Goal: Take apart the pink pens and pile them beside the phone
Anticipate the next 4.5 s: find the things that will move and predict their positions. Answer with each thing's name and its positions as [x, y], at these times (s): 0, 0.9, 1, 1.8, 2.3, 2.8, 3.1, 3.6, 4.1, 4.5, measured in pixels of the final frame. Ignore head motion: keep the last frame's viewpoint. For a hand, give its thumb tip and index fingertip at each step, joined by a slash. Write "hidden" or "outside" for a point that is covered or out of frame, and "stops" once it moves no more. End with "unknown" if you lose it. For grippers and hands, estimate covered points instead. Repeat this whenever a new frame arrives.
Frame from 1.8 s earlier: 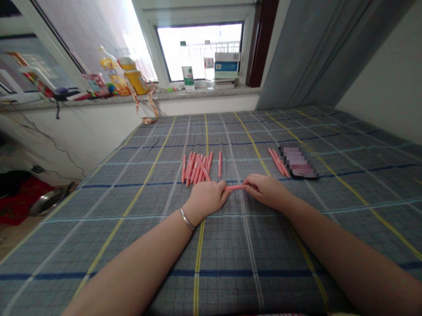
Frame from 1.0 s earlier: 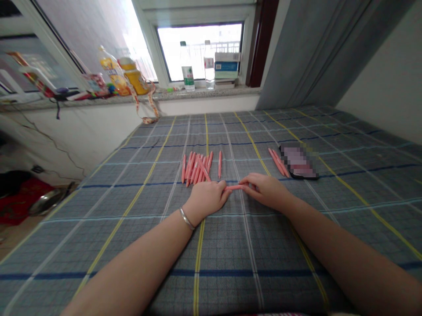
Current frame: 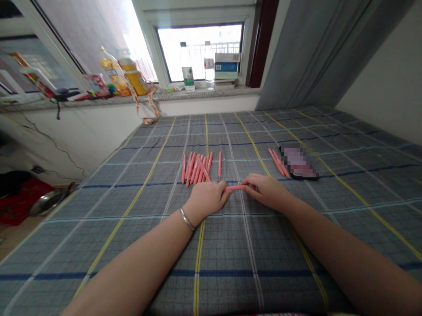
short pink pen section: [241, 187] [241, 187] [241, 187] [241, 187] [241, 187] [247, 179] [251, 179] [245, 175] [243, 178] [241, 178]
right hand: [242, 188]/[241, 188] [241, 188]/[240, 188] [242, 189]/[241, 189] [243, 188]/[242, 187] [242, 188]/[244, 186] [250, 171]/[253, 174] [252, 167]/[256, 171] [249, 175]/[251, 174] [249, 176]/[248, 173] [244, 187]/[243, 187]

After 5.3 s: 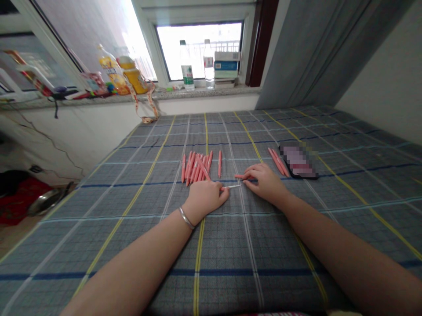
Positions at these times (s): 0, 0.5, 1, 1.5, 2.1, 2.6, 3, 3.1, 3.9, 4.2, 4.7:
pink pen barrel: [225, 188] [226, 189] [225, 188] [223, 186] [234, 189] [236, 192] [239, 194] [239, 194] [241, 192] stops
white pen refill: [234, 186] [234, 189] [239, 185] [241, 184] [239, 185] [239, 185] [239, 185] [239, 185] [240, 185] [243, 188] [246, 184]
left hand: [228, 188]/[217, 193] [230, 189]/[219, 193] [229, 188]/[218, 193] [230, 186]/[218, 192] [234, 191]/[230, 192] [239, 196]/[234, 194] [227, 184]/[225, 186] [226, 183]/[225, 185] [227, 185]/[226, 185] [231, 190]/[230, 189] [232, 191]/[230, 188]
right hand: [246, 180]/[244, 180] [240, 189]/[238, 189] [253, 184]/[252, 185] [255, 183]/[254, 185] [238, 192]/[236, 186] [241, 193]/[243, 192] [250, 191]/[252, 192] [251, 193]/[252, 194] [252, 184]/[250, 184] [256, 185]/[256, 187] [262, 183]/[261, 186]

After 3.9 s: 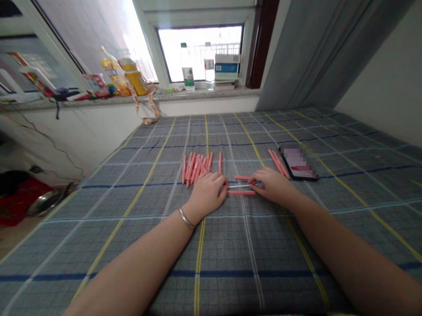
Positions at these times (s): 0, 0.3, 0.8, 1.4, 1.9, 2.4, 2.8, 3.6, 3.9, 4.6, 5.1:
pink pen barrel: [241, 193] [241, 193] [243, 193] [240, 196] [237, 198] [231, 186] [229, 185] hidden hidden hidden hidden
white pen refill: [241, 186] [243, 189] [247, 185] [250, 177] [253, 176] [247, 184] [243, 185] [243, 185] [240, 189] stops
left hand: [227, 186]/[226, 187] [231, 191]/[230, 190] [233, 192]/[230, 190] [233, 195]/[234, 193] [236, 198]/[236, 195] [226, 193]/[232, 186] [224, 193]/[230, 188] [233, 193]/[229, 189] [236, 196]/[235, 190] [231, 191]/[224, 191] [230, 191]/[224, 193]
right hand: [252, 185]/[250, 186] [256, 186]/[256, 188] [262, 184]/[262, 188] [262, 183]/[260, 184] [260, 184]/[257, 184] [255, 187]/[251, 188] [255, 184]/[249, 185] [248, 187]/[246, 186] [243, 192]/[243, 192] [247, 194]/[239, 178] [247, 190]/[245, 188]

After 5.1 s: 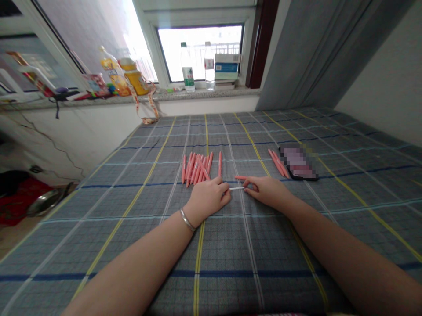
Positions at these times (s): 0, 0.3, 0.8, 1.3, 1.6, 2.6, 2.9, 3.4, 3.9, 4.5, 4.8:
short pink pen section: [241, 177] [241, 177] [241, 177] [241, 177] [241, 177] [241, 177] [241, 177] [241, 177] [241, 177] [241, 177] [246, 187]
right hand: [247, 190]/[245, 188] [245, 189]/[246, 190] [248, 188]/[248, 187] [249, 187]/[249, 187] [249, 187]/[249, 187] [250, 188]/[250, 187] [249, 189]/[249, 188] [251, 188]/[251, 187] [247, 189]/[246, 189] [245, 189]/[239, 172] [243, 190]/[240, 181]

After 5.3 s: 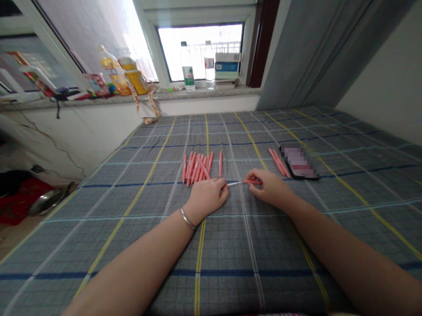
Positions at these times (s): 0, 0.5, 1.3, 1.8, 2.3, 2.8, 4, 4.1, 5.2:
short pink pen section: [251, 182] [250, 183] [247, 182] [244, 185] [243, 187] [242, 186] [240, 187] stops
left hand: [227, 187]/[222, 189] [228, 189]/[223, 191] [232, 187]/[230, 185] [233, 191]/[227, 190] stops
right hand: [249, 184]/[248, 183] [250, 186]/[246, 185] [247, 186]/[243, 180] [243, 189]/[242, 186] [242, 192]/[240, 188] [244, 189]/[242, 187] [244, 187]/[244, 191] [243, 188]/[243, 191] [241, 191]/[243, 192]

